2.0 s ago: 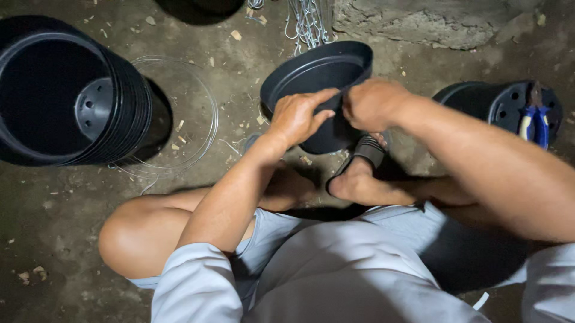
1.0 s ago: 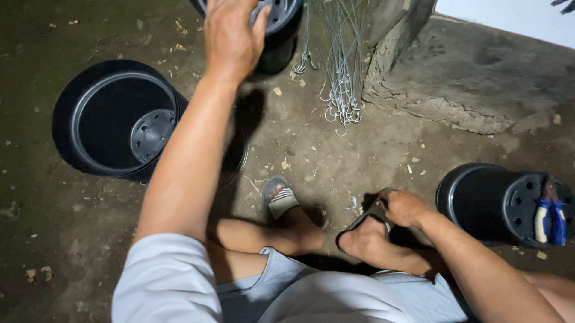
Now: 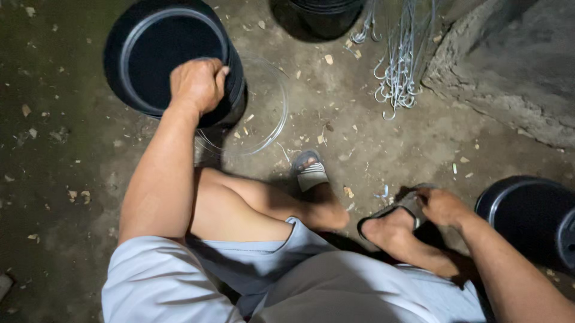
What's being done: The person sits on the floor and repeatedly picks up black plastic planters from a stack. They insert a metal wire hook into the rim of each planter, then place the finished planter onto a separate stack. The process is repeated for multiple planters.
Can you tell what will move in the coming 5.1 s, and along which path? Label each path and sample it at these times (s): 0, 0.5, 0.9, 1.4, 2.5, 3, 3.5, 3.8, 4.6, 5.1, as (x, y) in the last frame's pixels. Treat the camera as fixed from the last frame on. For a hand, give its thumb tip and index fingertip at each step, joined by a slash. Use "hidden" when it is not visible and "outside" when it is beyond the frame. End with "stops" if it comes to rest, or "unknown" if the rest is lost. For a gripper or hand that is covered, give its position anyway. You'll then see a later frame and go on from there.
black plastic planter: (167, 59) (274, 43) (379, 106) (371, 106) (366, 100) (365, 101) (368, 107) (366, 102) (414, 137) (421, 125)
small pointed metal tool: hidden hidden hidden (399, 134) hidden hidden hidden (415, 122) hidden hidden
left hand: (224, 71)/(221, 72) (220, 16)/(211, 5) (388, 106)/(379, 92) (373, 110)/(374, 99) (380, 117)/(382, 98) (380, 116)/(381, 100) (362, 112)/(368, 98) (381, 120)/(381, 104) (364, 177)/(367, 177) (381, 172)/(379, 171)
right hand: (417, 199)/(417, 191) (419, 196)/(419, 190) (419, 180)/(424, 173) (393, 138)/(395, 127) (389, 122)/(394, 121) (389, 120)/(392, 116) (417, 124)/(424, 122) (403, 118)/(409, 121) (479, 149)/(466, 146) (502, 155)/(489, 151)

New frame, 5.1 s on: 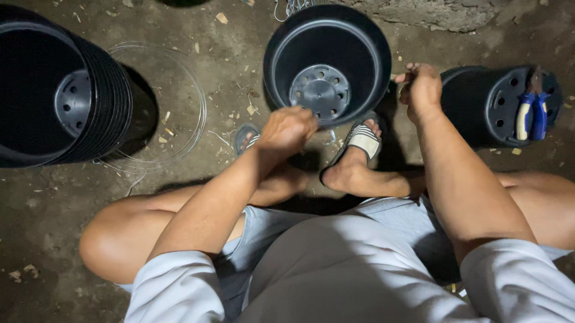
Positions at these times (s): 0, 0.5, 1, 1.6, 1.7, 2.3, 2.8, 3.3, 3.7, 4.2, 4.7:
black plastic planter: (326, 67) (301, 63) (301, 62) (294, 61) (293, 62) (299, 65) (321, 64) (352, 60) (354, 65) (345, 68) (341, 69)
small pointed metal tool: hidden (331, 94) (327, 93) hidden hidden hidden (385, 72) hidden hidden hidden hidden
left hand: (309, 132)/(307, 131) (307, 84)/(299, 74) (309, 89)/(304, 74) (308, 94)/(311, 69) (307, 97)/(308, 72) (310, 92)/(310, 58) (339, 120)/(339, 98) (300, 102)/(285, 77) (340, 134)/(344, 121) (332, 135)/(334, 132) (331, 137)/(334, 134)
right hand: (418, 65)/(406, 64) (324, 95)/(322, 85) (320, 95)/(319, 87) (323, 90)/(328, 85) (323, 88)/(327, 82) (335, 109)/(338, 109) (369, 76)/(381, 66) (412, 71)/(412, 61) (411, 72)/(409, 62) (403, 71)/(399, 59) (408, 69)/(401, 62)

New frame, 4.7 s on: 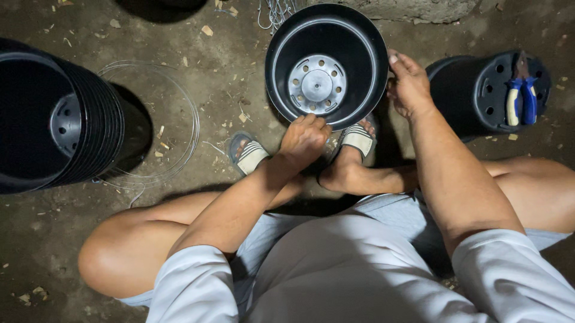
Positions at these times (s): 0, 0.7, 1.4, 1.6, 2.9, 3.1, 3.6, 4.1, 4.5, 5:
black plastic planter: (326, 67) (301, 73) (302, 71) (300, 70) (301, 78) (297, 76) (266, 10) outside outside hidden
black plastic planter: (38, 117) (38, 117) (38, 117) (38, 117) (38, 117) (38, 117) (38, 117) (38, 117) (38, 117) (19, 119)
left hand: (323, 136)/(325, 133) (309, 81)/(305, 69) (312, 86)/(310, 73) (316, 96)/(314, 73) (308, 101)/(312, 74) (290, 93)/(285, 67) (270, 56)/(265, 21) outside (107, 36)/(79, 24) (87, 109)/(86, 109)
right hand: (393, 60)/(387, 53) (330, 92)/(329, 82) (322, 95)/(326, 92) (326, 96)/(336, 97) (354, 114)/(357, 116) (366, 106)/(367, 112) (360, 139)/(359, 131) (367, 138)/(365, 127) (356, 134)/(357, 127) (354, 126)/(353, 118)

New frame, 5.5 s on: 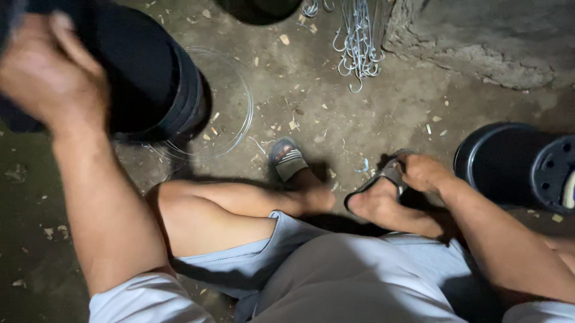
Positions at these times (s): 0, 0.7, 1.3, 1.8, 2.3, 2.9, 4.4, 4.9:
black plastic planter: (103, 67) (333, 85) (327, 81) (327, 82) (326, 80) (347, 97) (390, 121) (392, 108)
left hand: (61, 36)/(67, 42) (341, 89)/(334, 69) (335, 97)/(331, 81) (339, 99)/(344, 81) (345, 106)/(350, 84) (356, 119)/(367, 100) (356, 181)/(359, 179) (360, 168)/(370, 164)
right hand: (398, 168)/(398, 160) (388, 149)/(391, 144) (350, 105)/(351, 98) (350, 102)/(352, 100) (359, 100)/(364, 101) (372, 121)/(373, 119) (458, 107)/(447, 110) (468, 106)/(453, 103)

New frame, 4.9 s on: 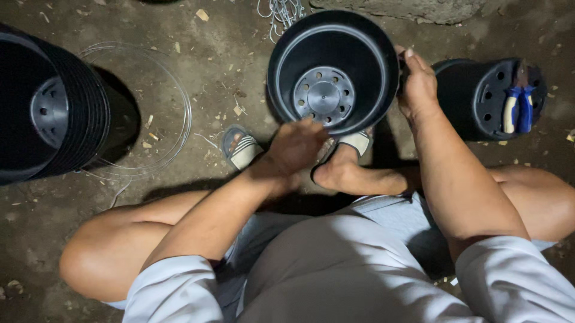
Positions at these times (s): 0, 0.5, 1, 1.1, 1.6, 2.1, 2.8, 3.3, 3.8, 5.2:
black plastic planter: (333, 74) (298, 68) (297, 68) (297, 68) (295, 68) (294, 70) (298, 64) (339, 78) (334, 67) (316, 55)
small pointed metal tool: hidden (328, 94) (324, 94) (325, 94) hidden hidden (368, 78) (407, 54) (406, 58) (382, 65)
left hand: (317, 143)/(327, 136) (310, 89)/(308, 79) (308, 90)/(304, 78) (308, 91)/(304, 78) (316, 99)/(312, 77) (313, 102)/(316, 72) (324, 104)/(313, 74) (288, 99)/(274, 78) (291, 102)/(282, 76) (329, 86)/(327, 77)
right hand: (409, 53)/(395, 54) (326, 97)/(326, 88) (321, 98)/(320, 90) (321, 98)/(320, 90) (327, 100)/(334, 98) (327, 101)/(331, 91) (349, 82)/(360, 76) (399, 60)/(397, 56) (398, 62)/(397, 56) (381, 70)/(378, 66)

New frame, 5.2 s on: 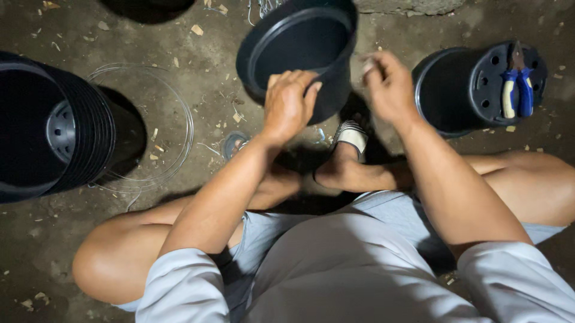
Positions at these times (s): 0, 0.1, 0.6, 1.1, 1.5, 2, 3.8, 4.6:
black plastic planter: (301, 59) (296, 64) (295, 62) (289, 61) (286, 63) (292, 63) hidden hidden
small pointed metal tool: (369, 63) (350, 85) (328, 90) hidden hidden hidden (366, 116) (365, 117)
left hand: (317, 88)/(315, 80) (311, 80)/(307, 70) (309, 80)/(305, 69) (309, 85)/(306, 64) (310, 92)/(309, 70) (308, 101)/(317, 65) unknown
right hand: (369, 68)/(365, 64) (349, 86)/(346, 77) (322, 91)/(321, 83) (321, 86)/(329, 85) (323, 88)/(330, 84) (330, 92)/(336, 87) (369, 122)/(373, 127) (370, 123)/(371, 128)

